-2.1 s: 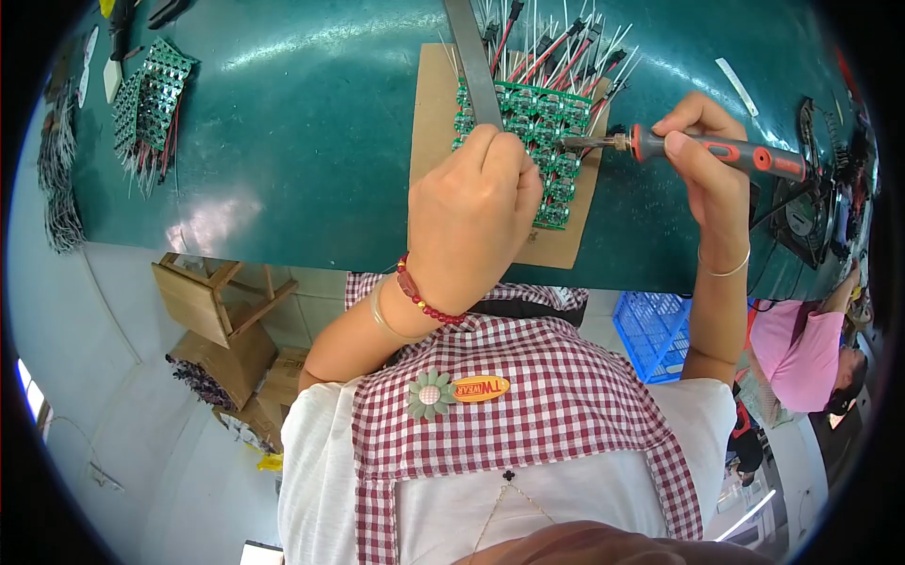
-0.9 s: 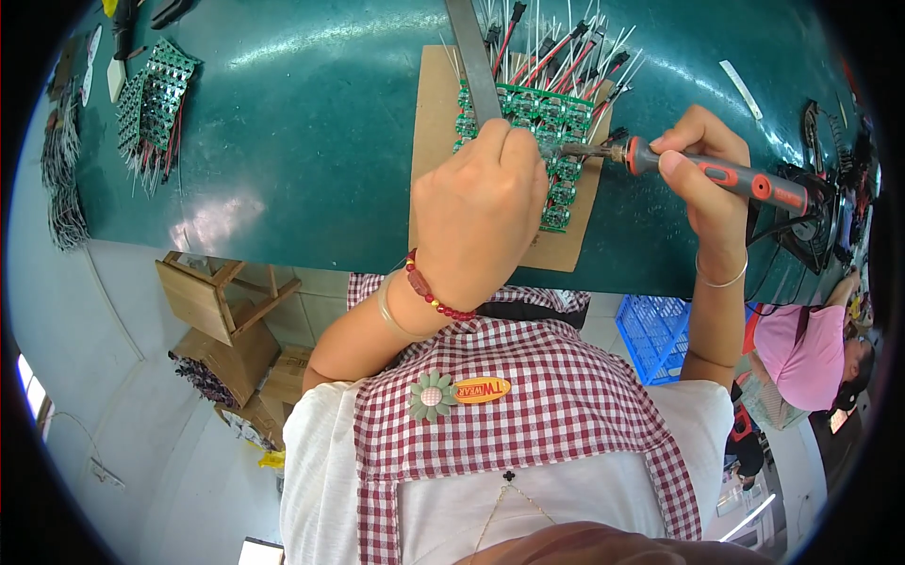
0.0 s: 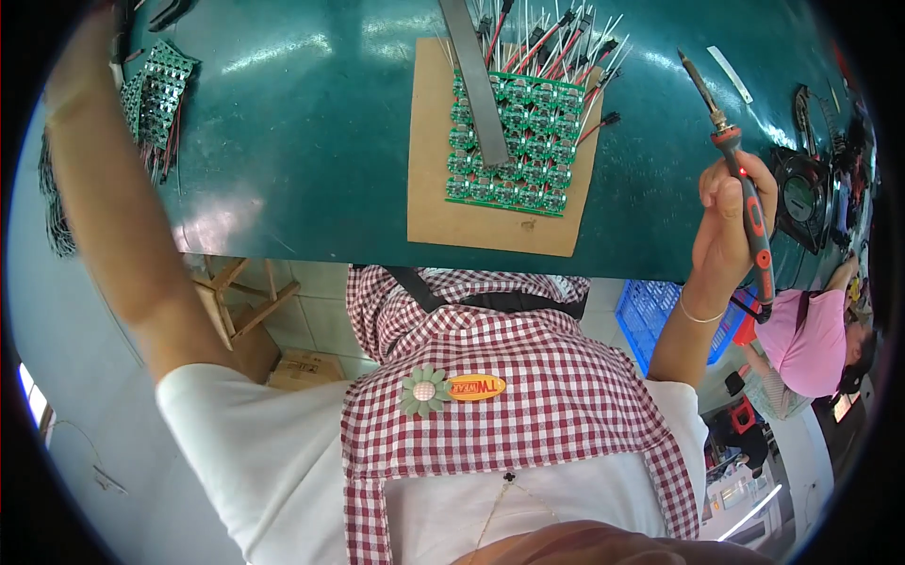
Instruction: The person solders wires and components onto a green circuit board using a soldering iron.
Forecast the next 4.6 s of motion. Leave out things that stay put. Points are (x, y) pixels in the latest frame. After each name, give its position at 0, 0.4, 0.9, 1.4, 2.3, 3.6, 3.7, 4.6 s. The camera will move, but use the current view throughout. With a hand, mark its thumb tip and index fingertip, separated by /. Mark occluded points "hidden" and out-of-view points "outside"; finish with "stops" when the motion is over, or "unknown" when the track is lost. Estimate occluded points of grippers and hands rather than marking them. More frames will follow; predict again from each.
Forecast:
grey and red soldering iron: (735, 165) (734, 168) (679, 178) (613, 195) (606, 168) (678, 224) (681, 221) (678, 191)
green circuit board with wires: (515, 143) (515, 143) (515, 143) (525, 144) (532, 130) (573, 160) (580, 157) (590, 175)
long grey metal bar: (472, 68) (472, 68) (472, 68) (497, 136) (401, 32) stops
thin silver solder wire: (186, 148) (193, 124) (202, 99) stops
right hand: (729, 185)/(736, 150) (722, 186)/(728, 160) (630, 183)/(662, 167) (550, 212)/(590, 189) (526, 180)/(598, 145) (680, 249)/(681, 214) (692, 256)/(688, 211) (683, 222)/(684, 175)

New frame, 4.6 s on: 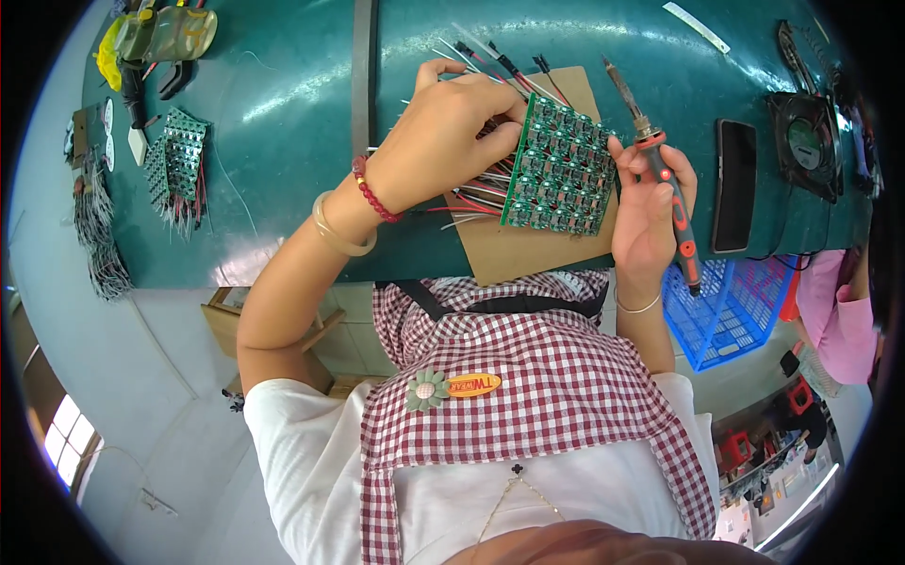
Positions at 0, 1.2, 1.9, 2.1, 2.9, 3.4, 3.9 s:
grey and red soldering iron: (658, 164) hidden hidden (653, 155) (647, 229) (639, 226) (639, 224)
green circuit board with wires: (560, 167) (549, 168) (552, 172) (560, 177) (568, 185) stops
left hand: (510, 129)/(507, 126) (480, 138)/(476, 132) (491, 157)/(484, 158) (492, 158)/(485, 152) (506, 173)/(501, 168) stops

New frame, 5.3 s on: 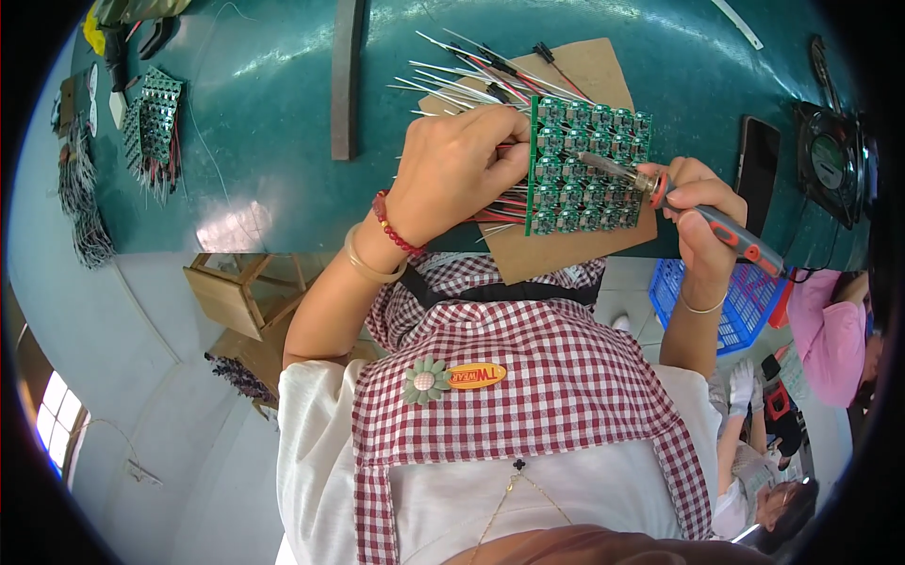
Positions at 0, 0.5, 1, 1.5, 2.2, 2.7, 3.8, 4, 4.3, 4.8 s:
grey and red soldering iron: (676, 202) (671, 200) (672, 201) (672, 199) (689, 205) (720, 191) (734, 206) (749, 205) (760, 198) (780, 203)
green circuit board with wires: (588, 165) (589, 164) (589, 164) (589, 162) (590, 163) (589, 164) (588, 161) (607, 163) (649, 173) (659, 196)
left hand: (522, 145)/(515, 140) (523, 146)/(516, 141) (523, 147)/(519, 141) (529, 146)/(527, 137) (533, 145)/(530, 138) (523, 143)/(524, 137) (527, 139)/(512, 137) (542, 149)/(528, 146) (557, 196)/(561, 181) (546, 222)/(554, 193)
right hand: (682, 222)/(670, 199) (676, 222)/(665, 197) (678, 224)/(667, 199) (674, 220)/(663, 196) (704, 229)/(689, 202) (724, 223)/(727, 182) (731, 228)/(742, 195) (751, 240)/(761, 198) (741, 202)/(757, 169) (764, 216)/(780, 170)

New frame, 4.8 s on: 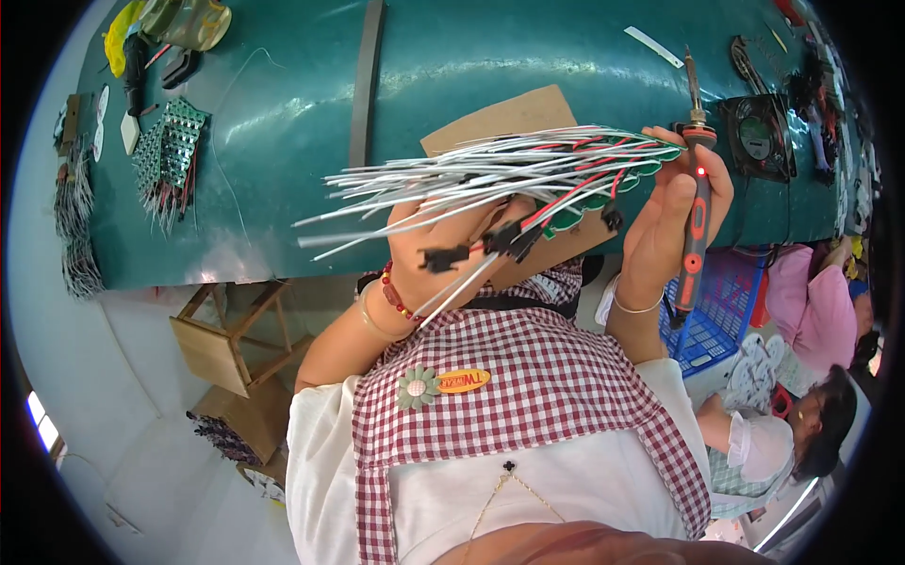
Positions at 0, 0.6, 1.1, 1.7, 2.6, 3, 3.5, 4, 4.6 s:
grey and red soldering iron: (700, 167) (676, 159) (643, 152) (629, 188) (636, 207) (629, 213) (622, 210) stops
green circuit board with wires: (597, 184) (581, 167) (548, 179) (548, 196) stops
left hand: (513, 220)/(515, 193) (518, 218)/(530, 193) (492, 183)/(488, 176) (495, 187)/(492, 189) (510, 188)/(510, 196) (506, 187)/(509, 194) (506, 185)/(505, 196) (506, 189)/(513, 193) (506, 190)/(512, 194)
right hand: (687, 179)/(696, 144) (659, 156)/(675, 132) (624, 142)/(634, 126) (655, 207)/(632, 178) (667, 222)/(637, 202) (646, 219)/(626, 206) (636, 220)/(616, 207) stops

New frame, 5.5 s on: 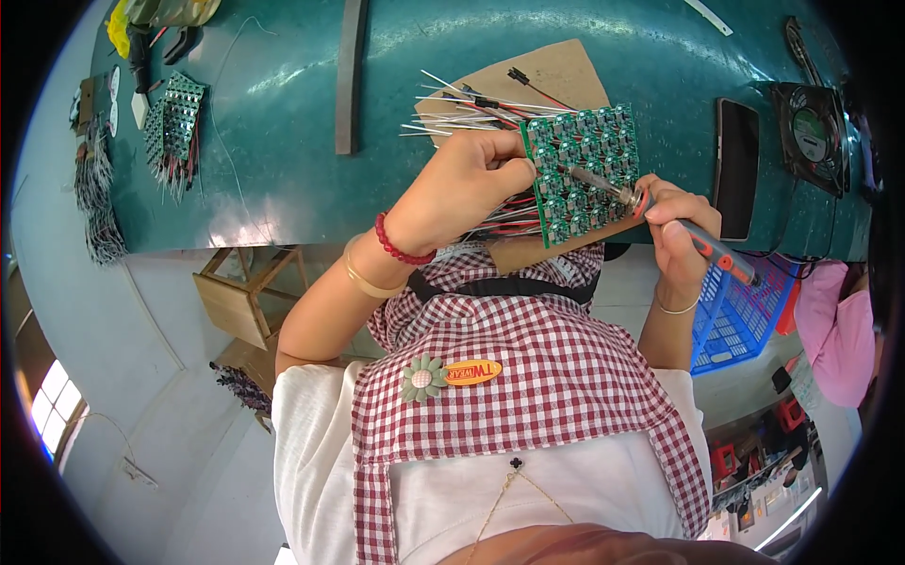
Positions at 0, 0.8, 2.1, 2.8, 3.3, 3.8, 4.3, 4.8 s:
grey and red soldering iron: (659, 215) (684, 230) (759, 228) (702, 221) stops
green circuit board with wires: (581, 172) (594, 163) (597, 235) stops
left hand: (530, 170)/(547, 170) (521, 167)/(512, 164) (510, 231)/(526, 213) (491, 241)/(514, 216) (499, 231)/(514, 209) (505, 232)/(536, 214) (508, 223)/(534, 215) (528, 227)/(537, 209)
right hand: (668, 232)/(651, 216) (711, 253)/(691, 237) (762, 281)/(778, 234) (670, 262)/(711, 223) (674, 263)/(713, 224) (670, 263)/(710, 229) (679, 260)/(717, 220) (679, 260)/(715, 221)

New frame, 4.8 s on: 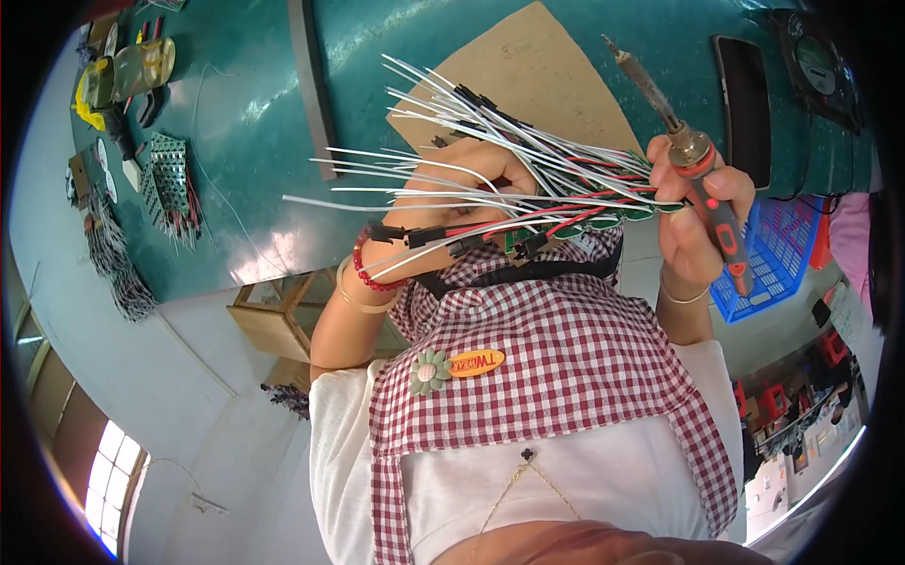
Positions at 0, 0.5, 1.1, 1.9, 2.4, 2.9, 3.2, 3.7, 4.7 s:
grey and red soldering iron: (697, 171) (696, 171) (694, 162) (709, 91) (637, 168) (636, 163) (631, 163) (633, 162) (625, 160)
green circuit board with wires: (588, 215) (590, 214) (584, 209) (549, 141) (536, 126) stops
left hand: (511, 214)/(516, 194) (521, 217)/(526, 199) (507, 208)/(516, 187) (487, 129)/(486, 117) (492, 97)/(492, 91) (494, 91)/(491, 88) stops
right hand: (680, 225)/(712, 178) (678, 225)/(711, 178) (677, 217)/(707, 162) (688, 97)/(704, 57) (657, 203)/(638, 168) (645, 188)/(632, 166) (639, 186)/(623, 165) (643, 186)/(627, 165) (636, 181)/(622, 161)

